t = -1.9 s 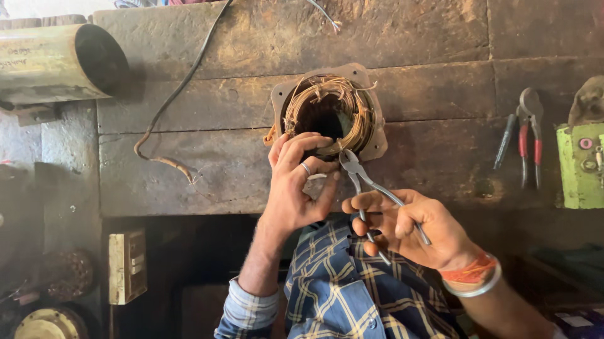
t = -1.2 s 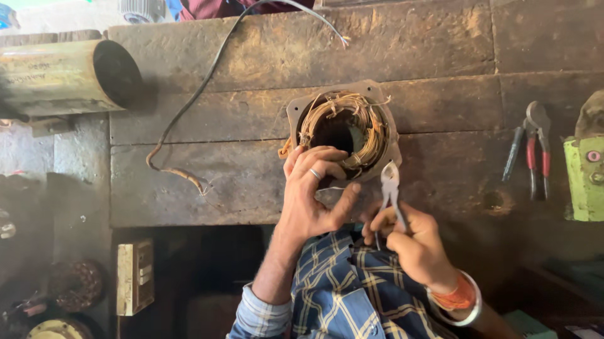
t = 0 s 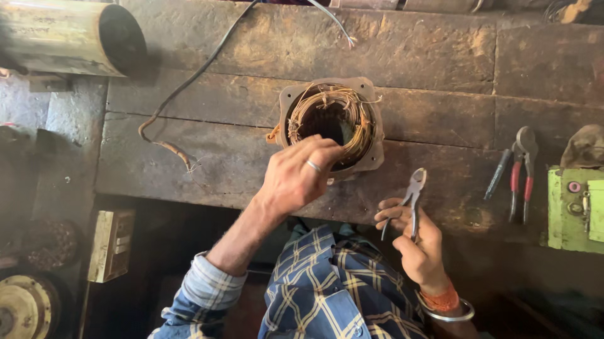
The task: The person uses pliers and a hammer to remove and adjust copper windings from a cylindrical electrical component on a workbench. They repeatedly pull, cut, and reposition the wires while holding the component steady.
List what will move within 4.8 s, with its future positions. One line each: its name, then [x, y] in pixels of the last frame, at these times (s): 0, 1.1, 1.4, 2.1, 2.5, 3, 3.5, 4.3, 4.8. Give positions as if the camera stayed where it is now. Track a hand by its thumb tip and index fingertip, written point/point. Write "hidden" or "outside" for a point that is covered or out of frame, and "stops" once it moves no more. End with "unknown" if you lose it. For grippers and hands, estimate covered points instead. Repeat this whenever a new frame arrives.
small gray metal cutting pliers: [412, 196] [347, 178] [356, 201] [425, 206] [419, 180] [411, 176] [410, 175] [413, 177] [417, 183]
motor stator with copper windings: [331, 127] [329, 115] [333, 121] [323, 120] [323, 120] [332, 125] stops
small scrap of binding string: hidden hidden [325, 136] [386, 154] [417, 163] stops
left hand: [332, 154]/[338, 146] [335, 139]/[334, 131] [312, 121]/[308, 114] [453, 174]/[469, 153] [392, 152]/[417, 130] [318, 159]/[320, 132] [298, 112]/[295, 97] [319, 157]/[328, 86] [327, 160]/[334, 83]
right hand: [401, 241]/[386, 209] [356, 247]/[346, 216] [357, 246]/[338, 221] [418, 213]/[427, 203] [414, 207]/[424, 193] [407, 194]/[413, 186] [407, 196]/[413, 188] [410, 194]/[416, 187] [352, 148]/[376, 69]

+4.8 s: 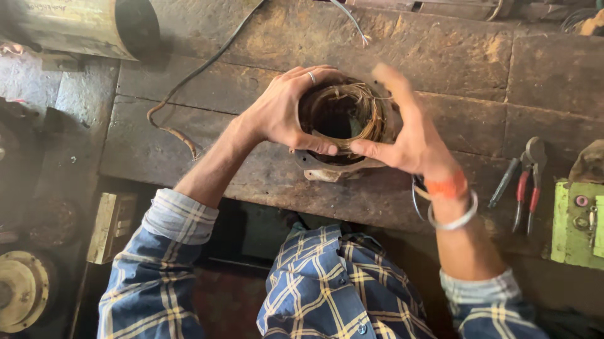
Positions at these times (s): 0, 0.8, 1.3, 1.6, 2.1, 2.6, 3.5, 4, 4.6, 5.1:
red-handled cable cutter: [528, 181] [528, 181] [528, 181] [528, 181] [528, 181] [533, 185] [552, 173] [420, 113] [287, 117] [308, 112]
left hand: [332, 155]/[344, 80] [334, 160]/[334, 107] [343, 135]/[321, 91] [350, 130]/[330, 89] [354, 130]/[334, 117] [348, 133]/[341, 120] [349, 139]/[336, 118] [340, 141]/[340, 114] [337, 139]/[327, 117] [325, 137]/[306, 30]
right hand: [358, 145]/[385, 69] [358, 139]/[359, 119] [368, 145]/[364, 116] [372, 143]/[367, 115] [500, 168]/[512, 159] [518, 210]/[535, 210] outside/[602, 164] outside/[543, 198] [332, 236]/[356, 210] [319, 234]/[346, 216]

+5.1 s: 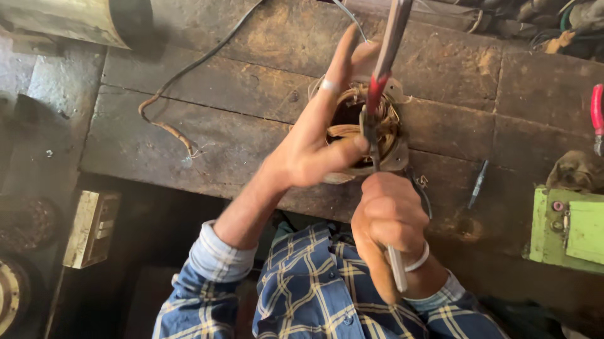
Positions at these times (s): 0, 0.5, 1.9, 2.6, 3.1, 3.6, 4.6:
red-handled cable cutter: [374, 132] hidden outside [496, 235] [399, 206] [355, 195] [496, 207]
left hand: [363, 150]/[354, 42] [388, 219]/[421, 106] [429, 183]/[402, 124] [400, 183]/[391, 179] [351, 158]/[369, 115] [340, 153]/[344, 123] [320, 105]/[292, 83]
right hand: [352, 248]/[375, 229] [397, 271]/[490, 190] outside/[488, 154] [402, 331]/[392, 274] [363, 250]/[344, 213] [331, 236]/[336, 230] [468, 227]/[483, 233]

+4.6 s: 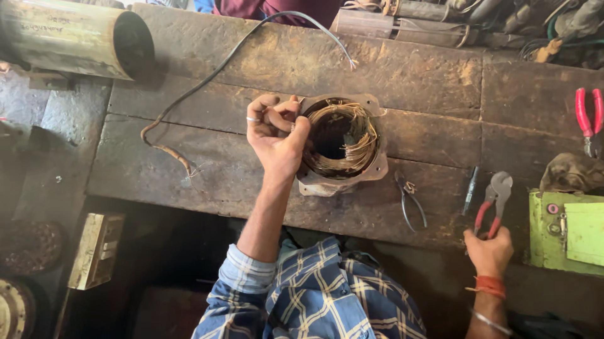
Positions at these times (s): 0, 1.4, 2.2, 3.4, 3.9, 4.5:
red-handled cable cutter: [493, 207] [505, 198] [505, 198] [505, 198] [519, 205] [533, 184]
motor stator with copper windings: [340, 141] [347, 131] [357, 130] [356, 130] [356, 132] [349, 131]
left hand: [304, 114]/[276, 95] [314, 118]/[309, 88] [355, 161]/[351, 88] [357, 140]/[346, 109] [358, 138]/[346, 128] [342, 146]/[341, 132]
right hand: [468, 229]/[485, 236] [367, 106]/[393, 40] [368, 160]/[368, 78] [469, 157]/[482, 147] [496, 238]/[502, 238] outside/[561, 208]

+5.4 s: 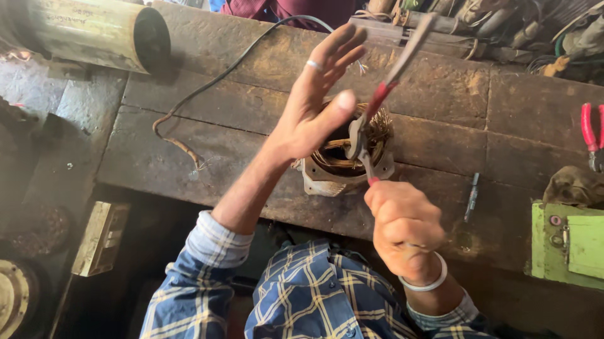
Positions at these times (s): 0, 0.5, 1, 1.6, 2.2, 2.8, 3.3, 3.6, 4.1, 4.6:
red-handled cable cutter: [368, 137] [368, 103] [368, 114] [438, 180] [427, 176] [508, 138] [490, 181] [507, 186] [490, 187] [391, 181]
left hand: [352, 100]/[343, 32] [365, 129]/[382, 36] [356, 216]/[406, 71] [415, 174]/[384, 89] [413, 169]/[381, 94] [410, 155]/[377, 92] [401, 160]/[364, 93] [396, 164]/[363, 105] [393, 164]/[383, 145] [340, 188]/[325, 115]
right hand: [417, 266]/[389, 238] [374, 262]/[363, 240] [397, 237]/[369, 222] [391, 202]/[412, 80] [382, 250]/[430, 98] [420, 185]/[404, 75] [379, 279]/[429, 92] [356, 242]/[393, 105] [417, 195]/[408, 195] [405, 217]/[375, 189]

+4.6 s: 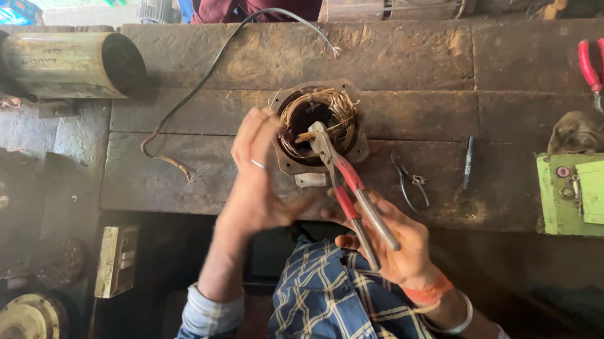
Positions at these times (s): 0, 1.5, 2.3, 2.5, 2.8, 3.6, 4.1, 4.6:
red-handled cable cutter: [343, 181] [485, 191] [472, 182] stops
left hand: [312, 190]/[276, 120] [312, 142]/[302, 134] [307, 135]/[303, 134] [306, 133]/[301, 134] [314, 150]/[310, 139] [294, 125]/[268, 106] [298, 152]/[299, 130] [317, 160]/[321, 145]
right hand: [382, 208]/[350, 183] [469, 218]/[485, 214] [320, 150]/[345, 78] [326, 142]/[323, 79] [336, 145]/[322, 76] [340, 110]/[365, 53] [319, 118]/[330, 83] [321, 121]/[325, 90]

